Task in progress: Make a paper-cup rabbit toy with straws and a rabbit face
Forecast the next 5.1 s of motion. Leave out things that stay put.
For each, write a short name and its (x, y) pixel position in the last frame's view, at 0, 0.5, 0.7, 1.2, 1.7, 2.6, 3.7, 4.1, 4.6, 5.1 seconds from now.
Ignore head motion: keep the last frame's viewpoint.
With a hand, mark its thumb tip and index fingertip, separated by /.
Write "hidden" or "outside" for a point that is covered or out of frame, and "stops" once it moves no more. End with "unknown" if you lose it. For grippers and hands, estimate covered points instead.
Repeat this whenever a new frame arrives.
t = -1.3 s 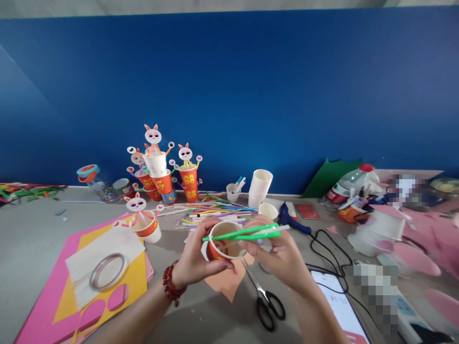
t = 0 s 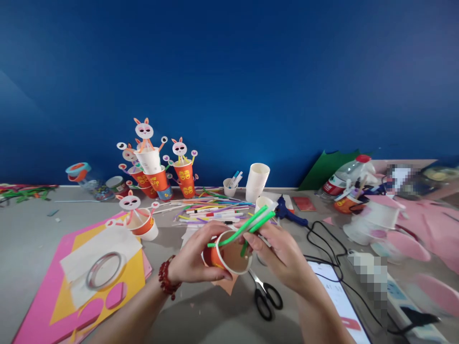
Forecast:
red-orange paper cup: (227, 253) (227, 247) (226, 247) (225, 245) (225, 247) (221, 248) (217, 235) (218, 235) (225, 242) (226, 244)
bundle of green and white straws: (252, 225) (255, 224) (252, 222) (255, 221) (254, 222) (259, 236) (241, 209) (242, 208) (252, 216) (247, 217)
left hand: (232, 287)/(233, 233) (231, 281)/(230, 229) (231, 279)/(229, 228) (231, 274)/(228, 226) (231, 276)/(230, 228) (228, 278)/(227, 227) (215, 253)/(213, 217) (215, 254)/(214, 218) (223, 263)/(222, 224) (227, 264)/(229, 233)
right hand: (247, 237)/(241, 239) (243, 236)/(238, 242) (244, 236)/(238, 240) (243, 235)/(240, 243) (238, 239)/(242, 249) (235, 246)/(228, 238) (235, 229)/(241, 239) (234, 224)/(242, 233) (238, 221)/(239, 219) (233, 225)/(234, 224)

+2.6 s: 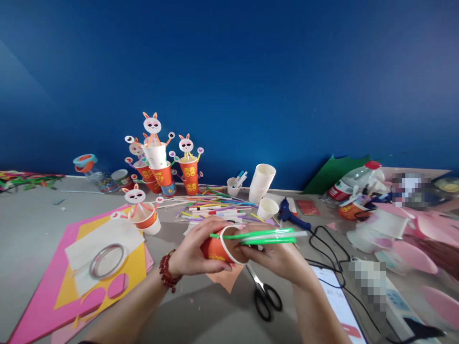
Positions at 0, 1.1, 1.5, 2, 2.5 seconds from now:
red-orange paper cup: (225, 247) (222, 233) (222, 233) (229, 241) (230, 243)
bundle of green and white straws: (264, 237) (247, 209) (248, 208) (257, 217) (253, 217)
left hand: (232, 277)/(233, 226) (219, 251)/(218, 216) (219, 252)/(218, 216) (226, 262)/(226, 223) (231, 263)/(233, 233)
right hand: (240, 245)/(233, 238) (240, 229)/(246, 239) (240, 224)/(247, 233) (244, 221)/(244, 218) (239, 224)/(239, 223)

